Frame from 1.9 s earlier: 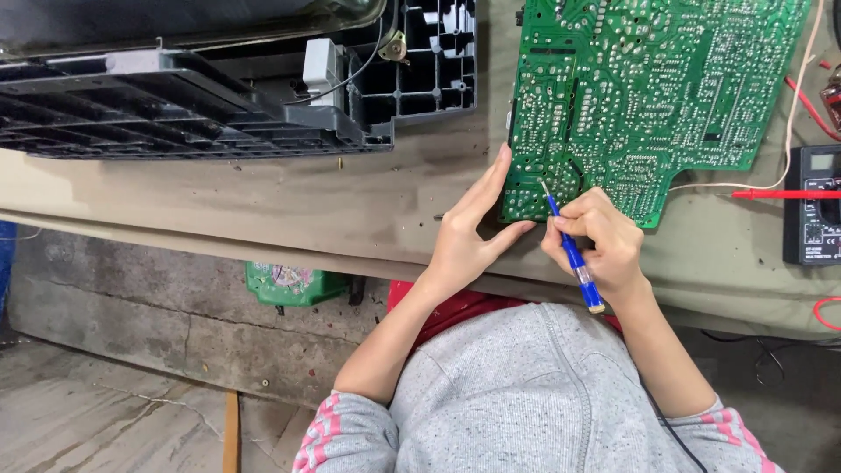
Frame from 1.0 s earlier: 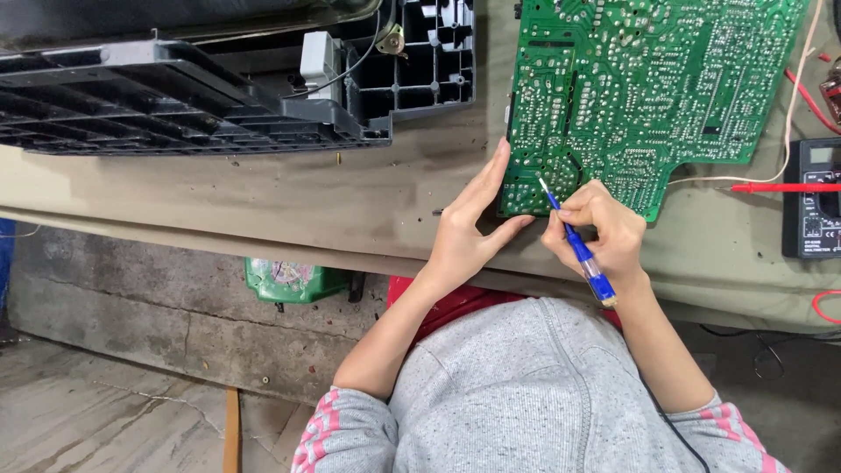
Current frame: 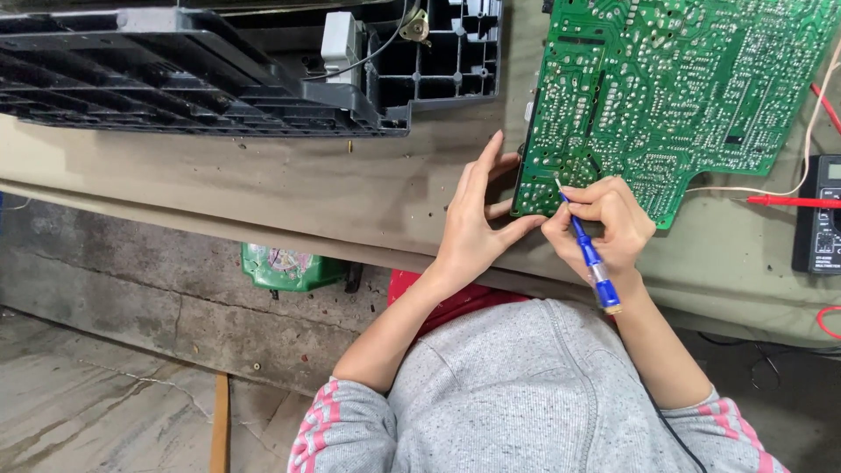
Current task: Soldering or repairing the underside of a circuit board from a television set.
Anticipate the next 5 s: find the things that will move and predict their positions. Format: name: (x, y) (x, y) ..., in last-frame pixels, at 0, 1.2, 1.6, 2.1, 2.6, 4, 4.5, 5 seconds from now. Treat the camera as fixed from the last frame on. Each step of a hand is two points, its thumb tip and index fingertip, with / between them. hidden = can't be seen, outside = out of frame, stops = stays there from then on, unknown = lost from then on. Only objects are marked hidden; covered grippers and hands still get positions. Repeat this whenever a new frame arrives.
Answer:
left hand: (541, 218)/(492, 134) (547, 217)/(519, 143) (550, 216)/(527, 147) stops

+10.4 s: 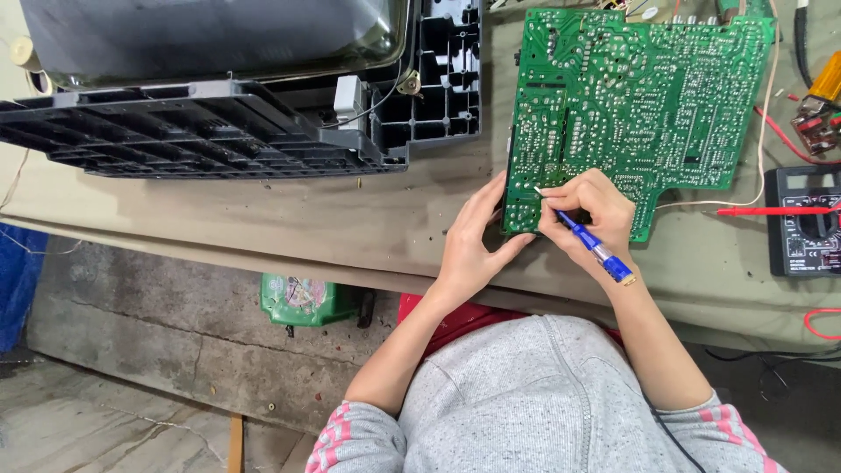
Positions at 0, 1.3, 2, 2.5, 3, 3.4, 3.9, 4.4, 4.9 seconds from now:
blue tester screwdriver: (586, 238) (585, 242) (580, 239) (575, 238) (566, 242) (566, 244) (570, 243) (571, 241) (570, 235)

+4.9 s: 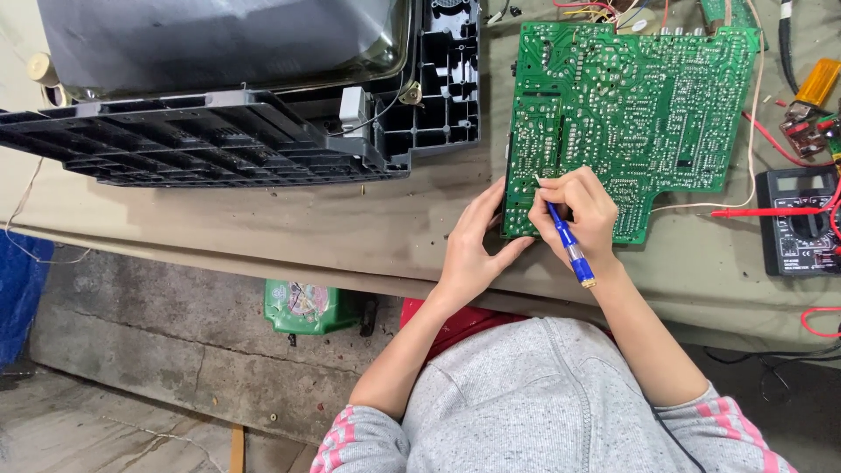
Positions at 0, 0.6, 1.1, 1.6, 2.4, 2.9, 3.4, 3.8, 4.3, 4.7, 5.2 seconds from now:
blue tester screwdriver: (566, 235) (580, 227) (605, 191) (612, 185) (620, 176) (615, 177) stops
right hand: (544, 188)/(543, 198) (547, 185)/(551, 191) (551, 185)/(548, 185) (555, 184)/(550, 181) (559, 182)/(556, 177) (554, 184)/(549, 178) (553, 185)/(548, 179) (553, 183)/(549, 176) (553, 183)/(546, 176) (552, 184)/(548, 179) (549, 181)/(557, 176)

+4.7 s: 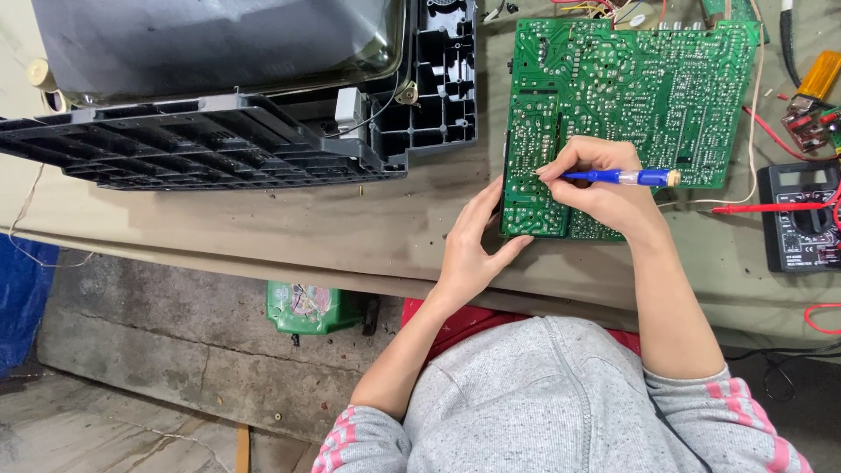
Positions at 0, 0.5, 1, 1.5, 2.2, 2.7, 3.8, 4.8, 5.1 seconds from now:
blue tester screwdriver: (608, 176) (610, 179) (612, 177) (612, 176) (614, 170) (614, 169) (610, 169) (598, 170) (595, 160)
right hand: (549, 182)/(545, 177) (546, 179)/(555, 174) (549, 177)/(556, 174) (552, 173)/(561, 171) (553, 171)/(562, 169) (555, 172)/(560, 177) (552, 176)/(552, 174) (545, 174)/(546, 172) (548, 174)/(543, 170)

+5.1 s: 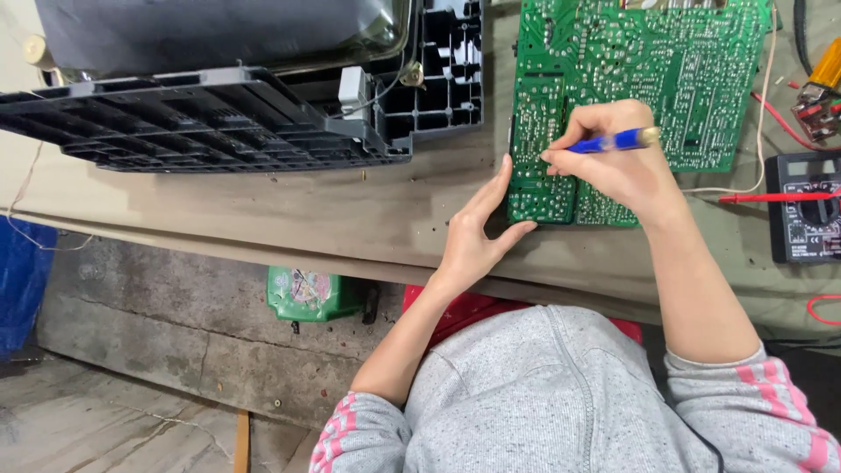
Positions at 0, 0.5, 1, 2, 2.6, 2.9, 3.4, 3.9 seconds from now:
blue tester screwdriver: (601, 145) (597, 193) (599, 195) (604, 192) (596, 194) (595, 196) (597, 194) (589, 198)
right hand: (552, 159)/(548, 155) (543, 168)/(552, 166) (544, 167)/(555, 170) (551, 171)/(560, 172) (546, 169)/(552, 173) stops

